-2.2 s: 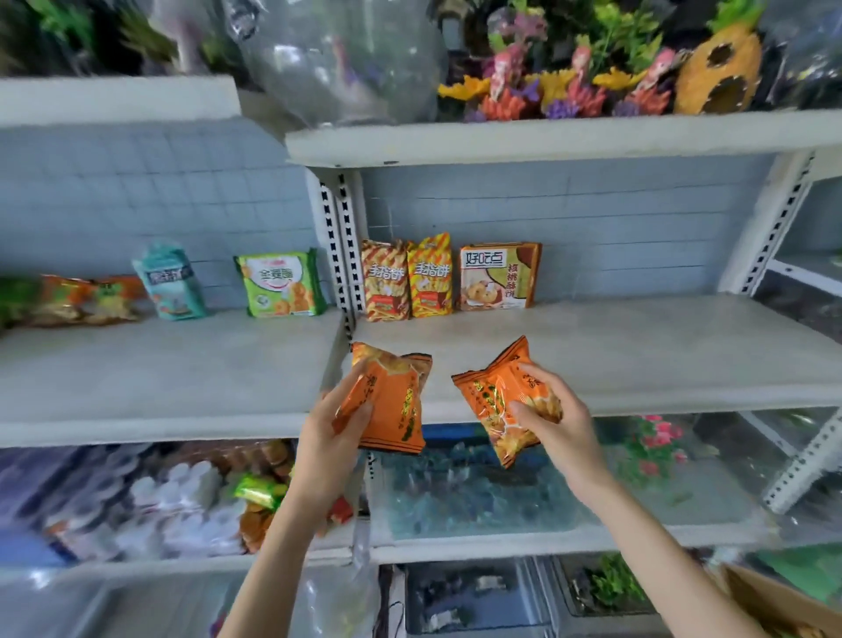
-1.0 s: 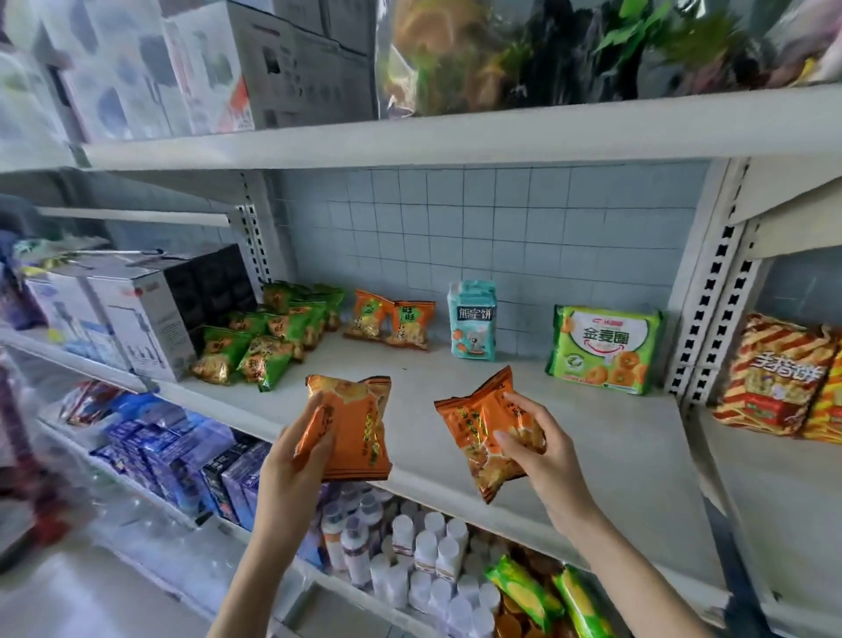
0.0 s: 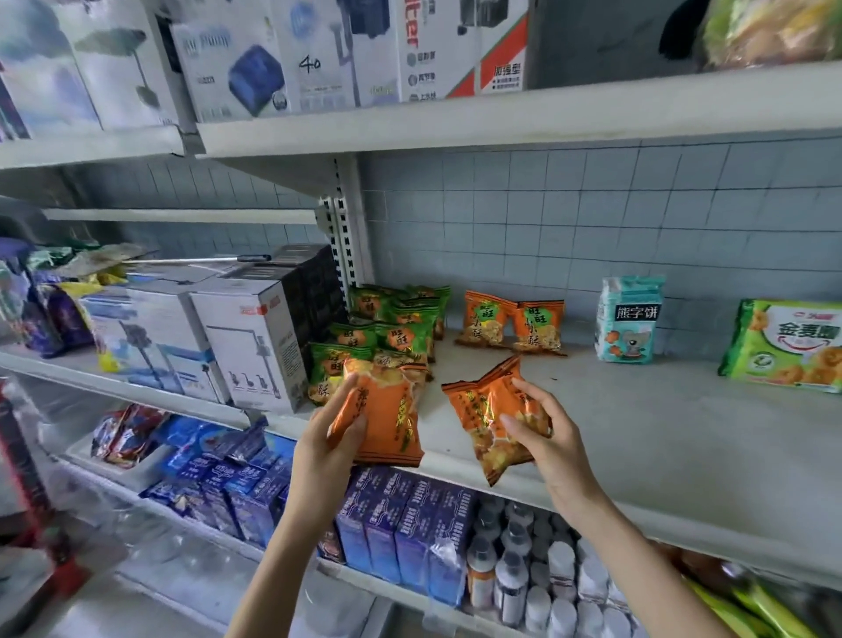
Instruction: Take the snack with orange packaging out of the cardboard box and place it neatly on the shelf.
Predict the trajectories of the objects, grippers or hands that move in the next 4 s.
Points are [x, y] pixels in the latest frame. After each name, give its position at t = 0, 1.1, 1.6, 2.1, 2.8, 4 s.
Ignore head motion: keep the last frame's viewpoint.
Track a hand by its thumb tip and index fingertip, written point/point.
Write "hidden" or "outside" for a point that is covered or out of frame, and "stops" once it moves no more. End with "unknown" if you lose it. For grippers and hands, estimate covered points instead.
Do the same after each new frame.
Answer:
orange snack bag: [382, 414] [467, 295] [468, 291] [463, 297] [452, 302] [457, 304]
orange snack bag: [497, 417] [549, 327] [546, 327] [531, 312] [555, 315] [534, 328]
left hand: [362, 417]/[360, 374] [462, 303]/[457, 279] [463, 298]/[462, 283] [456, 285]/[455, 278] [442, 291]/[442, 283] [446, 298]/[447, 290]
right hand: [498, 419]/[508, 384] [552, 338]/[566, 310] [552, 334]/[574, 312] [539, 320]/[551, 297] [562, 318]/[575, 298] [528, 348]/[545, 315]

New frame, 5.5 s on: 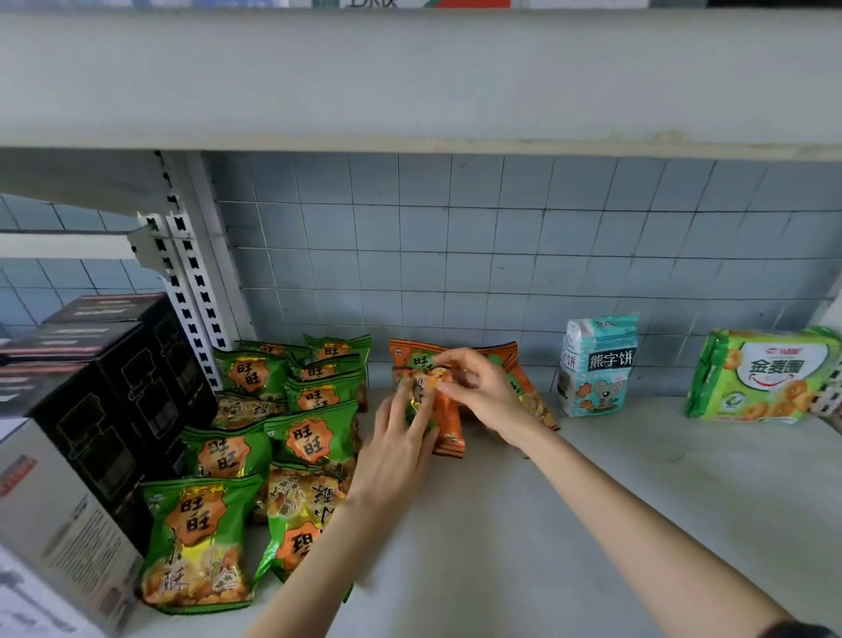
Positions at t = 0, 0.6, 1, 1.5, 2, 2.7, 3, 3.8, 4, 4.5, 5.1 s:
orange snack bag: [525, 395] [515, 404] [501, 394] [508, 398] [508, 398] [508, 398] [508, 398] hidden hidden hidden hidden
left hand: [437, 424]/[428, 377] [401, 444]/[441, 381] [424, 455]/[435, 411] [419, 462]/[403, 413] [403, 564]/[383, 490] outside/[636, 564] outside outside outside outside outside
right hand: [441, 387]/[433, 364] [517, 429]/[516, 379] [491, 427]/[509, 372] [545, 458]/[555, 412] outside/[762, 593] outside outside outside outside unknown

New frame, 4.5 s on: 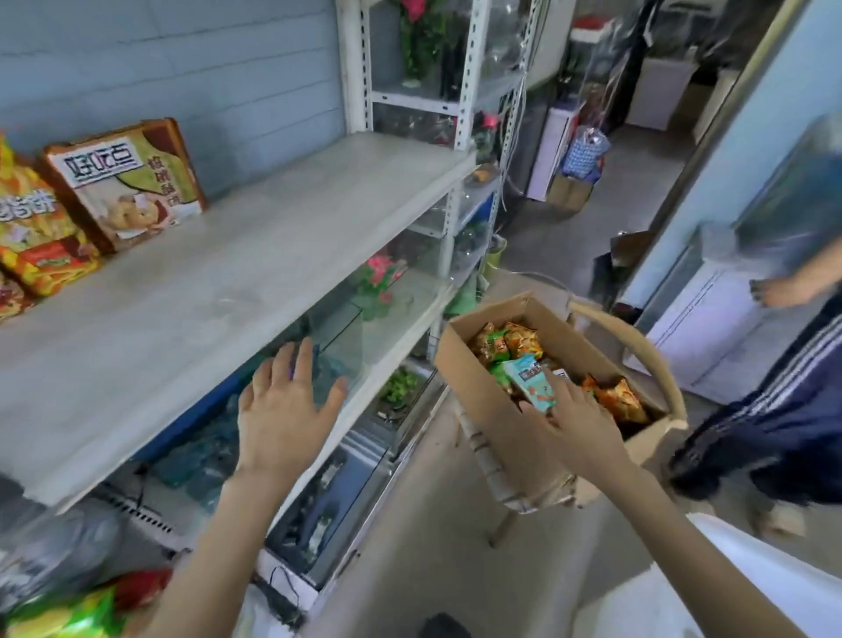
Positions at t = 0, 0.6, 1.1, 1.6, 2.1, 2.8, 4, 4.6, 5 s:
orange snack bag: [618, 400] [618, 400] [618, 400] [618, 400] [603, 403] [560, 348] [513, 335] [483, 330] [470, 313]
orange snack bag: hidden [585, 392] [585, 392] [585, 392] [585, 392] [585, 392] [588, 393] [577, 374] [551, 325]
left hand: [338, 379]/[302, 339] [435, 304]/[413, 280] [492, 289]/[480, 274] [538, 337]/[532, 323] [551, 369]/[545, 355] [567, 338]/[559, 339] [515, 325]/[510, 319] [484, 321]/[480, 313] [470, 302]/[462, 290]
right hand: [523, 400]/[546, 368] [568, 348]/[594, 334] [613, 365]/[644, 370] [606, 391]/[634, 387] [598, 411]/[611, 398] [562, 364]/[567, 346] [570, 388]/[593, 392] [565, 370]/[585, 370] [542, 326]/[557, 318]

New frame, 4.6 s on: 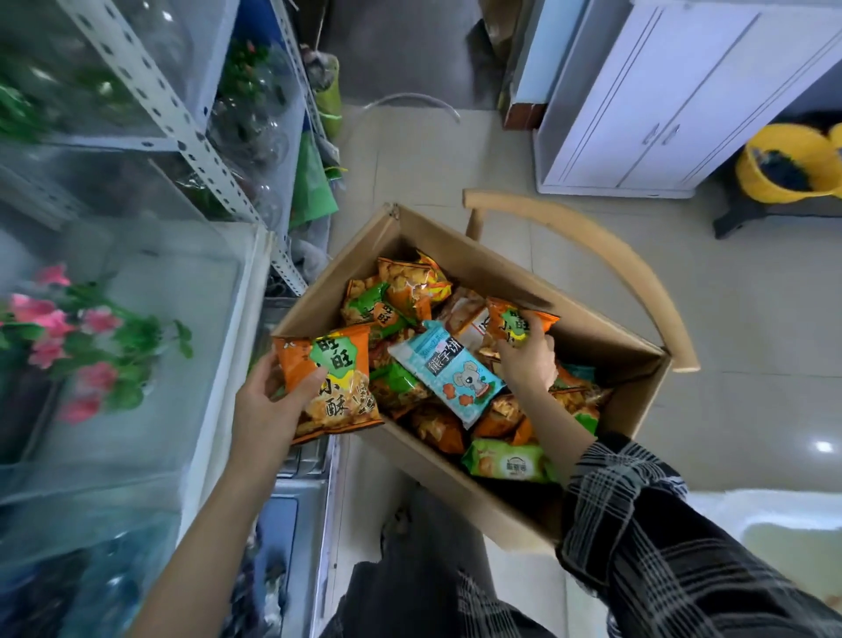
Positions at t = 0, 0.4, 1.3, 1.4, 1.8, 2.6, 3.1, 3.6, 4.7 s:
orange snack bag: [330, 380] [262, 435] hidden hidden hidden hidden hidden hidden hidden
orange snack bag: [516, 329] [455, 309] hidden hidden hidden hidden hidden hidden hidden
left hand: [324, 369]/[307, 351] [249, 414]/[210, 395] unknown
right hand: [496, 333]/[524, 314] [440, 325]/[461, 285] unknown

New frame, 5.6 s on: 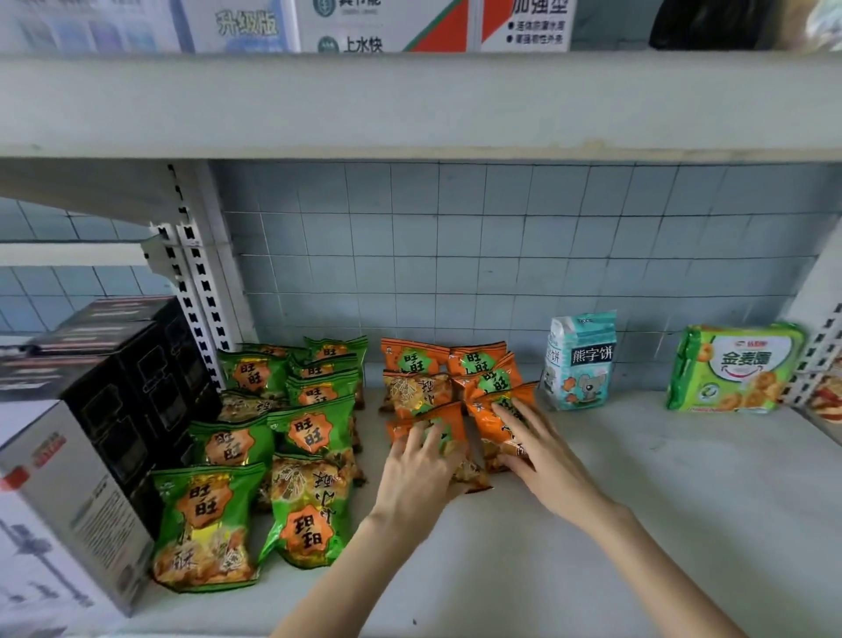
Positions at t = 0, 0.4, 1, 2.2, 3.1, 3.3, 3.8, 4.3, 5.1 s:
orange snack bag: [437, 447] [407, 420] [402, 428] [402, 428] hidden hidden hidden hidden hidden
left hand: [454, 476]/[460, 430] [390, 454]/[433, 407] [405, 457]/[417, 414] [464, 519]/[439, 441] outside outside outside outside outside
right hand: [497, 450]/[495, 396] [483, 443]/[485, 388] [487, 449]/[496, 400] outside outside outside outside unknown

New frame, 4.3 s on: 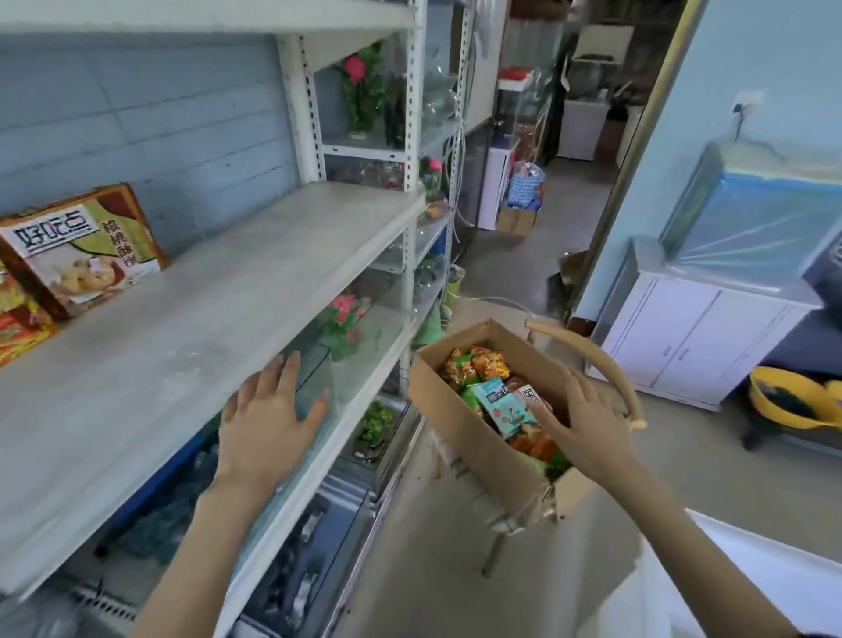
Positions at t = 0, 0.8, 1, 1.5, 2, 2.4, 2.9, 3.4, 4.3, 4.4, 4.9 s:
orange snack bag: [522, 443] [522, 443] [522, 443] [522, 443] [522, 443] [536, 446] [539, 393] [493, 337] [431, 277] [429, 272] [363, 302]
orange snack bag: [542, 447] [542, 447] [542, 447] [542, 447] [542, 447] [553, 448] [582, 398] [565, 338] [495, 281] [495, 274] [458, 285]
left hand: [323, 393]/[292, 353] [430, 317]/[413, 297] [453, 316]/[442, 299] [519, 384]/[516, 370] [535, 420]/[543, 408] [536, 438]/[544, 423] [540, 386]/[536, 369] [482, 327]/[481, 312] [418, 274]/[418, 255] [417, 267]/[415, 252] [351, 295]/[334, 277]
right hand: [527, 397]/[556, 360] [567, 345]/[591, 329] [567, 337]/[591, 326] [564, 393]/[580, 381] [553, 436]/[550, 420] [560, 443]/[553, 428] [587, 392]/[596, 387] [585, 324]/[569, 332] [502, 280]/[499, 268] [500, 273]/[495, 261] [463, 276]/[453, 243]

